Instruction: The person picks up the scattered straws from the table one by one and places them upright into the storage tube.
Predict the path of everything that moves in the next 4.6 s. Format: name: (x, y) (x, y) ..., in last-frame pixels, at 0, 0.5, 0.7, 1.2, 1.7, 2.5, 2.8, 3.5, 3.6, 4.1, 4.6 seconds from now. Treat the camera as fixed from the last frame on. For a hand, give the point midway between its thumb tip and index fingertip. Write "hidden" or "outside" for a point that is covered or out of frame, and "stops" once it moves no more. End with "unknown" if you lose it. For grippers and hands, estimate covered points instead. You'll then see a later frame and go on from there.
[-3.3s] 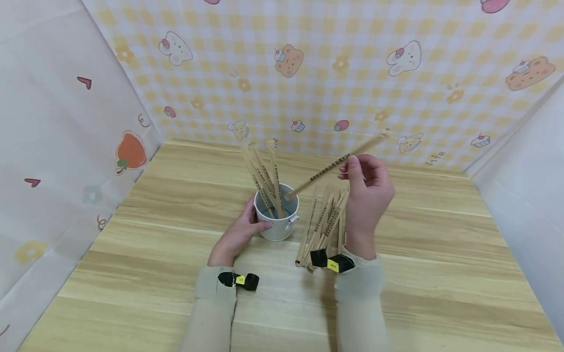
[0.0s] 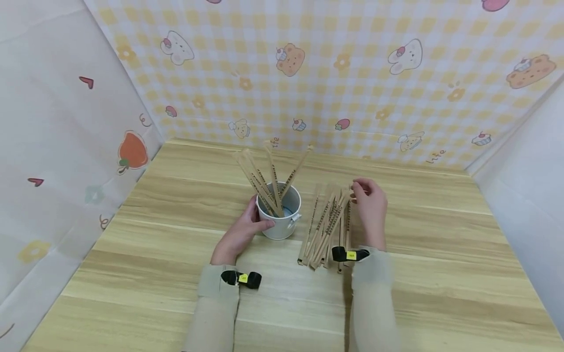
paper-wrapped straw: (330, 227) (330, 227) (330, 227) (329, 226) (333, 225) (340, 219) (347, 208) (355, 171) (348, 169) (320, 169) (307, 171)
right hand: (352, 181) (348, 194) (347, 196) (341, 198) (336, 200) (350, 190) (366, 176) (378, 153) (369, 152) (331, 153) (313, 155)

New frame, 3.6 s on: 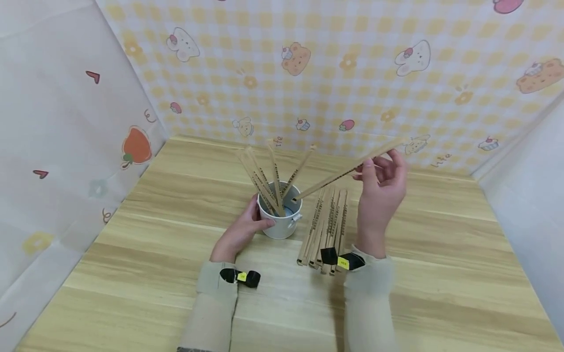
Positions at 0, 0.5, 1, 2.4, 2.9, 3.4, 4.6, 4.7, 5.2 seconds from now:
paper-wrapped straw: (351, 170) (323, 169) (310, 171) (296, 177) stops
right hand: (373, 153) (334, 153) (316, 155) (300, 167) (313, 163) (351, 165) (346, 198) stops

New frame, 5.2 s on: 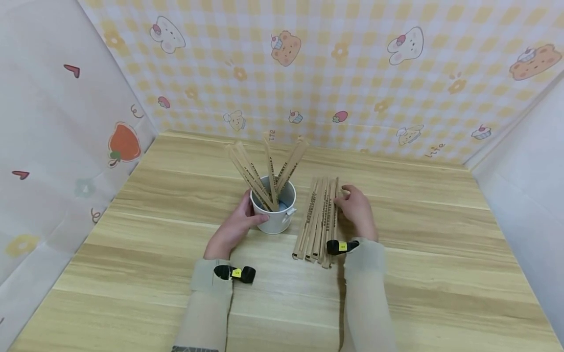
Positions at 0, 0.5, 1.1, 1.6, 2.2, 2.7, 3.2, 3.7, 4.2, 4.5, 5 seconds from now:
paper-wrapped straw: (335, 219) (336, 219) (339, 217) (345, 206) (363, 168) (374, 155) (354, 155) (311, 166) (299, 171) (293, 174) (290, 175)
right hand: (337, 192) (338, 194) (341, 195) (347, 186) (373, 160) (384, 153) (362, 153) (319, 159) (303, 166) (297, 170) (291, 175)

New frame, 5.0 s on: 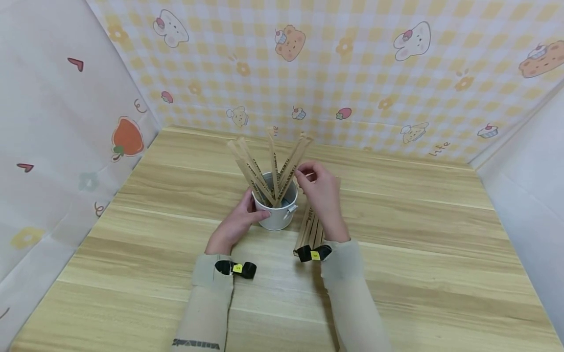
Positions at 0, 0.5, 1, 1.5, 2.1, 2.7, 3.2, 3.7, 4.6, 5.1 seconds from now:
paper-wrapped straw: (293, 172) (293, 172) (301, 182) stops
paper-wrapped straw: (333, 219) (333, 219) (333, 219) (333, 219) (333, 219) (333, 219) (336, 218) (343, 207) (364, 165) (368, 156)
right hand: (293, 171) (291, 178) (319, 176) (339, 182) (337, 189) (339, 191) (339, 193) (349, 180) (382, 149) (387, 146)

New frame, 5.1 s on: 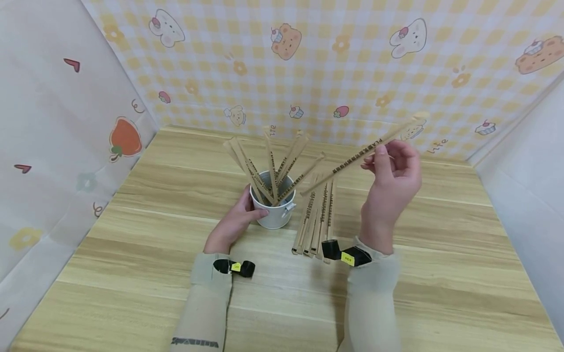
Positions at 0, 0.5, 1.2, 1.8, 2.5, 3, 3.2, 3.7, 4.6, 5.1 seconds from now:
paper-wrapped straw: (363, 154) (322, 160) (295, 167) (288, 172) stops
right hand: (383, 143) (341, 147) (299, 156) (287, 164) (307, 158) (341, 161) (346, 165) (340, 180) (333, 192) (335, 195)

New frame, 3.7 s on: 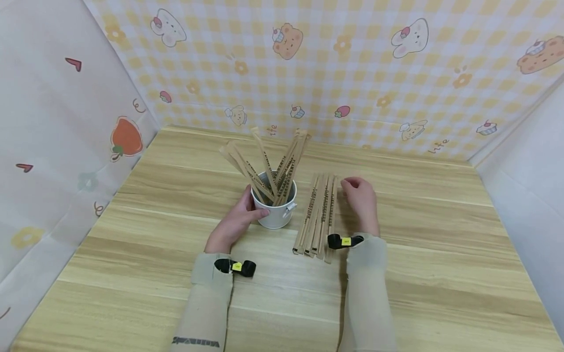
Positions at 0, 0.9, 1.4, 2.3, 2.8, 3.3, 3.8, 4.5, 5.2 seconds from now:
paper-wrapped straw: (330, 217) (331, 216) (334, 217) (345, 188) (351, 164) (343, 158) (311, 164) (293, 169) (292, 172)
right hand: (341, 180) (334, 192) (336, 195) (362, 157) (374, 147) (365, 146) (322, 152) (297, 163) (302, 164)

